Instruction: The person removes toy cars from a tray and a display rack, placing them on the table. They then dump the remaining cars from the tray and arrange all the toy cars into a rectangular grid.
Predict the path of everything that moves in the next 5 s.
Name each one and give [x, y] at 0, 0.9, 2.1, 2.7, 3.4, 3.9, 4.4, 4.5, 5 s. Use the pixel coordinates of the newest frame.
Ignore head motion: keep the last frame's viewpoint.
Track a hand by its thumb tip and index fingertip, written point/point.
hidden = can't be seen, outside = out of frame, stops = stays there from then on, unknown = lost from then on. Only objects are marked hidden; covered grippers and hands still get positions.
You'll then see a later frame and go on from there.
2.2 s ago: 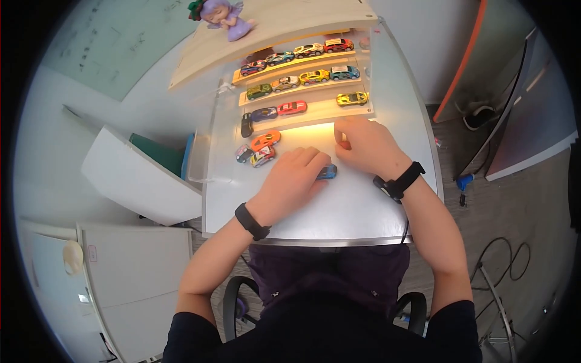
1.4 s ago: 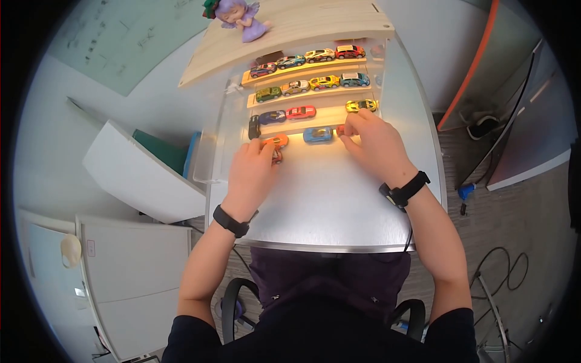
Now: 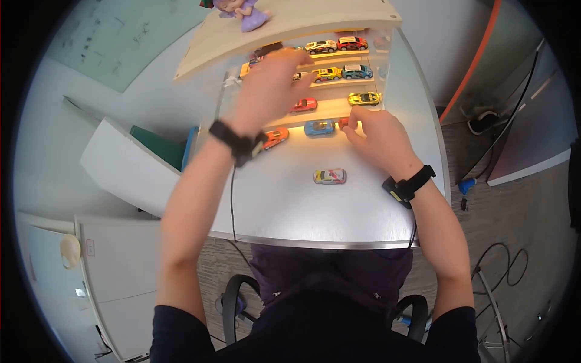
red toy car with striped white roof: [352, 44] [322, 84] [298, 176] stops
teal toy car with striped white roof: [357, 72] [357, 72] [357, 72] [357, 72] [357, 72] [357, 72] [363, 71] [364, 71] [318, 116]
left hand: [313, 76]/[307, 61] [312, 93]/[321, 71] [291, 185]/[298, 169] [295, 186]/[300, 169] [297, 185]/[301, 169] [300, 113]/[296, 93] [360, 73]/[357, 63] [360, 74]/[358, 66] [312, 126]/[317, 108]
right hand: [349, 131]/[355, 129] [345, 140]/[355, 134] [328, 181]/[327, 168] [329, 181]/[326, 167] [327, 181]/[328, 168] [320, 183]/[330, 166] [334, 133]/[348, 141] [334, 131]/[348, 140] [344, 128]/[353, 137]

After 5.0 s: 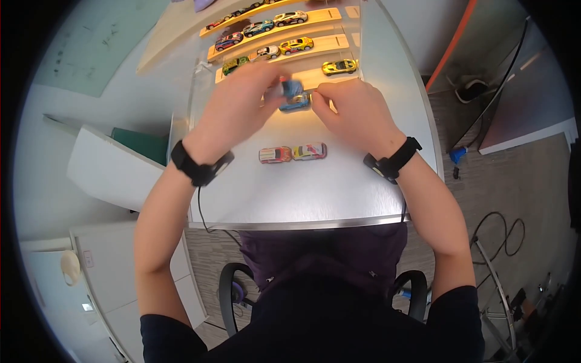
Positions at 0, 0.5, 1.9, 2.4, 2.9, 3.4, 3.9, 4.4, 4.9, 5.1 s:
teal toy car with striped white roof: [289, 89] [304, 130] [307, 135] stops
silver toy car with orange markings: [265, 54] [265, 54] [265, 54] [265, 54] [266, 53] [265, 82] [273, 137] stops
left hand: [283, 100]/[286, 80] [301, 140]/[307, 122] [302, 132]/[305, 122] [253, 18]/[250, 15] [262, 55]/[258, 45] [262, 90]/[261, 75] [265, 145]/[269, 130] [271, 141]/[271, 131] [228, 64]/[228, 55] [234, 69]/[234, 60]
right hand: [318, 98]/[330, 107] [317, 95]/[327, 102] [319, 100]/[325, 104] [320, 98]/[324, 101] [321, 97]/[331, 105] [324, 98]/[332, 107] [314, 107]/[325, 111] [313, 120]/[323, 118] stops

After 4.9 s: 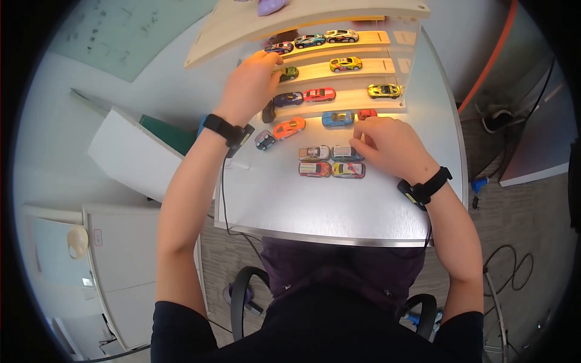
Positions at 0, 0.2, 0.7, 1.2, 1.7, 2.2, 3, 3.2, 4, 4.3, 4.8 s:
green camouflage toy car: [286, 74] [288, 73] [322, 151] [322, 156] [300, 158] [294, 156] [283, 176] [283, 177] [281, 178] [281, 179] hidden
left hand: [277, 72]/[278, 63] [282, 77]/[282, 69] [311, 160]/[318, 145] [327, 162]/[320, 155] [305, 163]/[300, 156] [295, 159]/[292, 152] [287, 186]/[281, 170] [289, 187]/[285, 173] [285, 189]/[277, 172] [283, 192]/[278, 176] [309, 178]/[308, 162]
right hand: [356, 142]/[365, 142] [358, 141]/[366, 140] [359, 141]/[364, 139] [360, 140]/[366, 138] [360, 140]/[366, 138] [360, 139]/[365, 138] [360, 140]/[364, 139] [359, 140]/[364, 138] [359, 134]/[361, 132] [358, 127]/[363, 127] [351, 172]/[360, 158]

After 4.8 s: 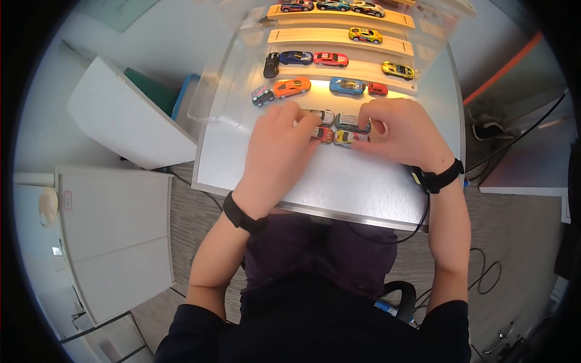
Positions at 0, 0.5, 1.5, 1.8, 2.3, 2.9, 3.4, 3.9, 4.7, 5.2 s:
white, yellow and pink toy car: [352, 139] [352, 139] [361, 153] [354, 172] [357, 142] [353, 139] stops
left hand: [312, 142]/[316, 123] [308, 142]/[314, 124] [324, 166]/[322, 146] [358, 194]/[351, 174] [343, 152]/[351, 137] [340, 148]/[345, 126] [310, 140]/[324, 106] [311, 142]/[324, 109] [300, 144]/[305, 110] [306, 112]/[307, 99]
right hand: [360, 141]/[371, 128] [360, 148]/[370, 133] [365, 158]/[381, 148] [362, 174]/[380, 173] [367, 127]/[375, 103] [365, 154]/[360, 116] [362, 151]/[358, 115] [359, 151]/[356, 114] [355, 148]/[356, 113] [350, 139]/[354, 112]

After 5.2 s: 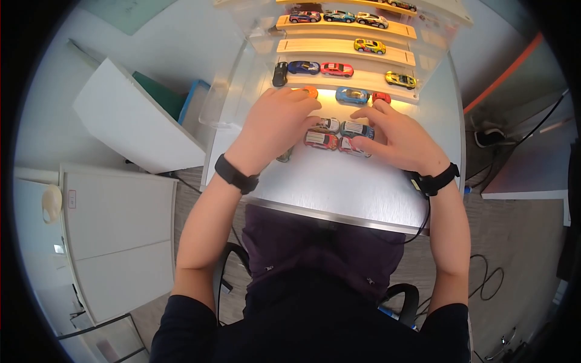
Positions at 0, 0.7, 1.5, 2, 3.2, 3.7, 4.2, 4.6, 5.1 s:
silver toy car with orange markings: [325, 124] [328, 125] [260, 133] [257, 141] [257, 141] [253, 141] [261, 130] hidden hidden
green camouflage toy car: [285, 154] [285, 154] [285, 154] [285, 154] [285, 154] [285, 154] [284, 144] [319, 113] [330, 123]
left hand: [314, 120]/[315, 108] [319, 128]/[324, 116] [258, 139]/[256, 127] [253, 151]/[247, 132] [258, 156]/[247, 134] [253, 154]/[245, 135] [284, 155]/[280, 132] [308, 119]/[321, 101] [320, 134]/[331, 112]
right hand: [355, 146]/[358, 120] [358, 159]/[360, 121] [364, 120]/[369, 111] [373, 103]/[381, 112] [376, 104]/[379, 108] [378, 106]/[381, 112] [366, 124]/[371, 110] [359, 159]/[359, 122] [358, 155]/[358, 123]

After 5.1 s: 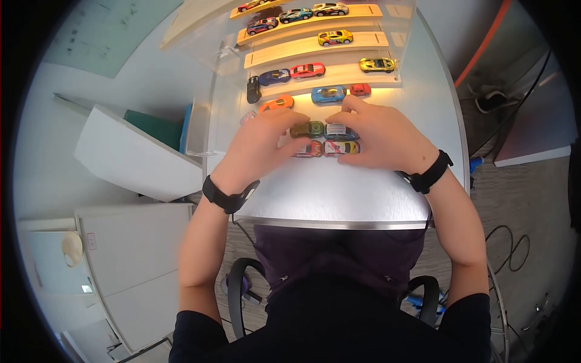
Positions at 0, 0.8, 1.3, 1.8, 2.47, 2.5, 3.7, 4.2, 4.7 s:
left hand: [300, 144]/[306, 119] [305, 159]/[309, 121] [297, 159]/[303, 122] [298, 157]/[302, 114] [246, 168]/[239, 146] [248, 167]/[240, 145] [255, 123]/[249, 110] [300, 46]/[294, 29] [328, 11]/[327, 1]
right hand: [344, 157]/[338, 123] [347, 157]/[335, 124] [345, 161]/[335, 124] [344, 163]/[335, 123] [338, 115]/[342, 100] [339, 115]/[342, 100] [338, 115]/[344, 105] [341, 116]/[346, 107] [345, 112]/[348, 104]

